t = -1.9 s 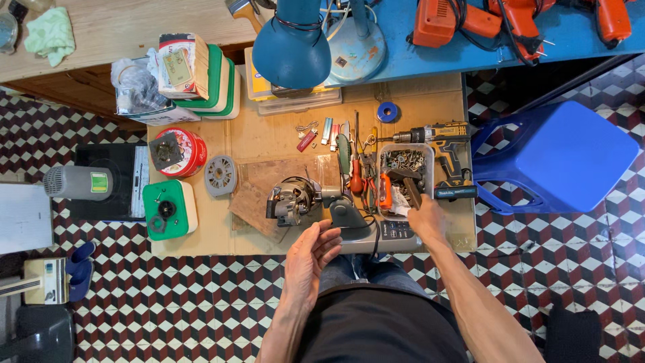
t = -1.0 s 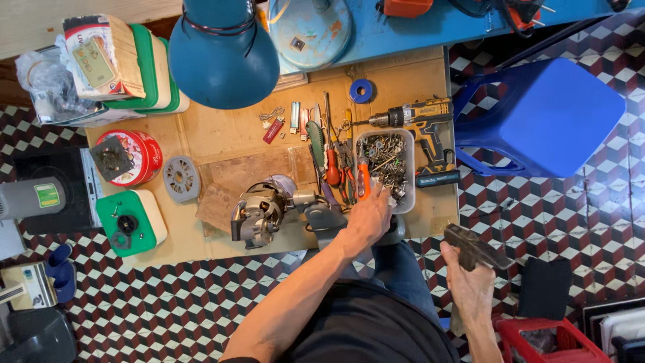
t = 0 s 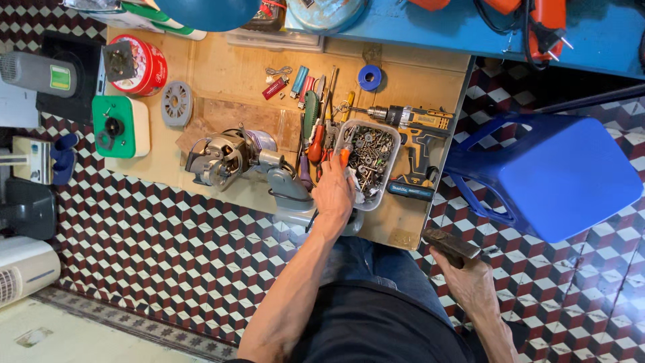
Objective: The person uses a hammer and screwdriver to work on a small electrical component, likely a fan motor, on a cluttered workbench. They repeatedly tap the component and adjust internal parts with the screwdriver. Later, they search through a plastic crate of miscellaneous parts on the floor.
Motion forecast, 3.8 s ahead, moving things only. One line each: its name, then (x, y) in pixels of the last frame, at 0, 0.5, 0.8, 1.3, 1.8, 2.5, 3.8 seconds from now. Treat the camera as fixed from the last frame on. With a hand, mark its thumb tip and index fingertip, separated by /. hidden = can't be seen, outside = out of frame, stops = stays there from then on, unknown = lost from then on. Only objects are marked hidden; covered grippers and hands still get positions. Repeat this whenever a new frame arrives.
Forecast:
hammer with wooden handle: (455, 252) (444, 248) (435, 250) (433, 246) (428, 241) (418, 240) (373, 207)
orange-handled screwdriver: (345, 158) (348, 166) (355, 162) (370, 166) (355, 158) (342, 155) (342, 155)
left hand: (349, 179)/(338, 158) (376, 197)/(365, 173) (369, 178)/(342, 155) (377, 181)/(367, 172) (382, 182)/(358, 154) (341, 149)/(320, 138) (288, 163)/(296, 163)
right hand: (437, 255)/(441, 248) (428, 254)/(433, 250) (422, 256)/(431, 259) (418, 253)/(428, 259) (413, 252)/(421, 252) (410, 259)/(402, 248) (359, 218)/(359, 199)

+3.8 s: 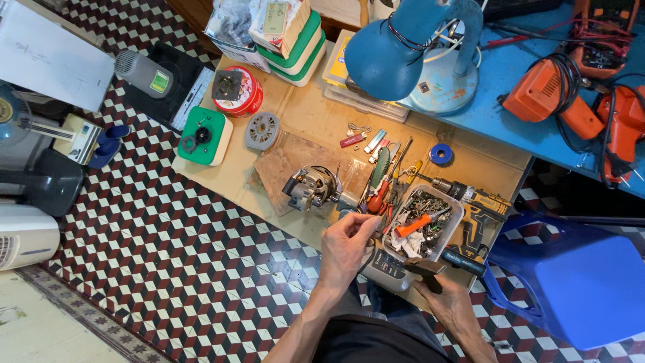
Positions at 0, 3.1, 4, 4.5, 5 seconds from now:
hammer with wooden handle: (428, 276) (424, 233) (420, 256) (418, 272) (412, 289)
left hand: (377, 219)/(379, 220) (352, 140)/(359, 150) (362, 191)/(362, 194) (344, 183)/(349, 183) (325, 184)/(327, 182)
right hand: (413, 284)/(415, 264) (405, 240)/(411, 233) (400, 242)/(409, 226) (408, 279)/(405, 255) (394, 279)/(393, 293)

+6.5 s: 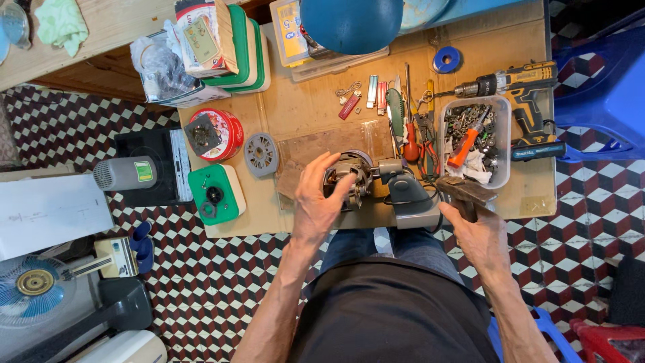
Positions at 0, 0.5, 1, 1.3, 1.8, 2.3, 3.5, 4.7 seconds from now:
hammer with wooden handle: (466, 200) (473, 196) (477, 156) (471, 152) (475, 170) stops
tall blue plastic stool: (610, 106) (610, 106) (610, 106) (610, 106) (610, 106) (610, 106) outside hidden
left hand: (350, 178)/(336, 154) (375, 207)/(366, 182) (368, 200)/(362, 182) (377, 203)/(368, 178) (521, 236)/(532, 212) (605, 148)/(590, 134) outside/(643, 167) (536, 49)/(497, 43)
right hand: (444, 207)/(451, 211) (454, 204)/(460, 210) (467, 172)/(475, 164) (462, 173)/(469, 159) (558, 263)/(575, 257) outside outside (536, 51)/(535, 22)

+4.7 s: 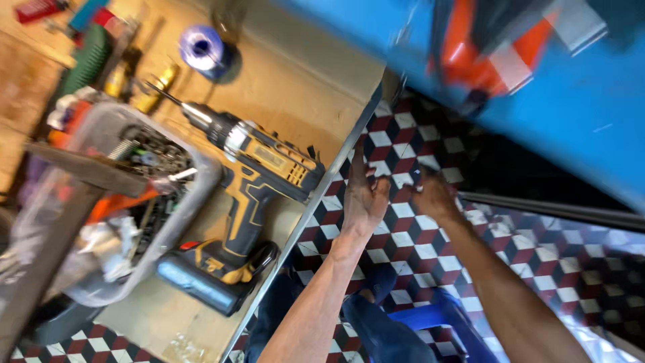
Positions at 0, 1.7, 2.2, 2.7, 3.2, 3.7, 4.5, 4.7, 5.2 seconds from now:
black plastic crate of parts: hidden hidden hidden hidden (407, 148) (406, 144) (385, 132) (380, 133) (386, 133)
left hand: (382, 179)/(358, 142) (361, 217)/(362, 177) (362, 223)/(362, 180) (362, 211)/(360, 177) (346, 200)/(340, 185) (376, 154)/(360, 144) (374, 120)/(364, 122) (366, 122)/(362, 127) (375, 124)/(376, 131)

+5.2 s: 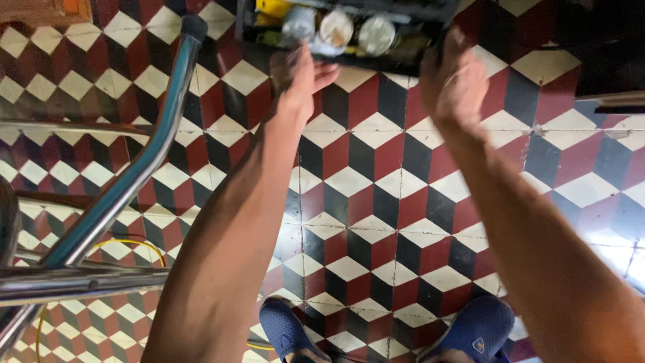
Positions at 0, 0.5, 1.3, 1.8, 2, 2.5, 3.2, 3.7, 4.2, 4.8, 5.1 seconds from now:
black plastic crate of parts: (345, 25) (389, 66) (384, 163) (390, 210) (388, 258) outside hidden hidden hidden hidden hidden
small round silver motor: (376, 35) (376, 35) (376, 35) (376, 35) (376, 35) (376, 35) (376, 35) (376, 35) (376, 35) (376, 35) outside
left hand: (307, 19)/(324, 31) (348, 120)/(361, 127) (275, 163)/(275, 153) (284, 178)/(278, 186) (265, 231)/(267, 244) outside unknown
right hand: (429, 25)/(443, 11) (474, 114)/(477, 103) (479, 154)/(469, 149) (512, 199)/(473, 205) (551, 263)/(504, 252) outside unknown

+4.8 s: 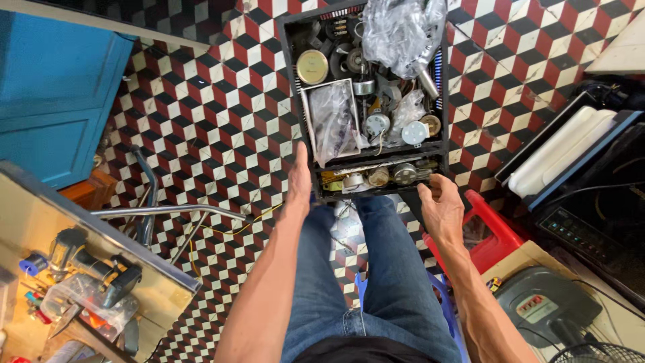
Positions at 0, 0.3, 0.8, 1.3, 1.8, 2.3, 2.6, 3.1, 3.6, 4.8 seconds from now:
small round silver motor: (405, 173) (406, 175) (403, 171) (400, 152) (363, 101) (363, 101) (363, 101) (363, 101) hidden hidden
small round rust-stained motor: (379, 176) (379, 176) (379, 176) (380, 174) (381, 171) (347, 38) stops
left hand: (300, 140)/(305, 150) (307, 187)/(312, 186) (366, 205)/(362, 186) (380, 186)/(384, 169) (388, 174)/(379, 157) (348, 64)/(327, 40) (354, 169)/(343, 152) (365, 154)/(358, 133) (406, 41)/(396, 29) (385, 82)/(371, 72)
right hand: (421, 182)/(432, 172) (394, 172)/(418, 162) (398, 174)/(417, 159) (399, 161)/(415, 152) (424, 143)/(430, 134) (429, 174)/(428, 163) (434, 135)/(440, 120) (420, 84)/(431, 83) (411, 84)/(419, 86) (420, 132)/(428, 115)

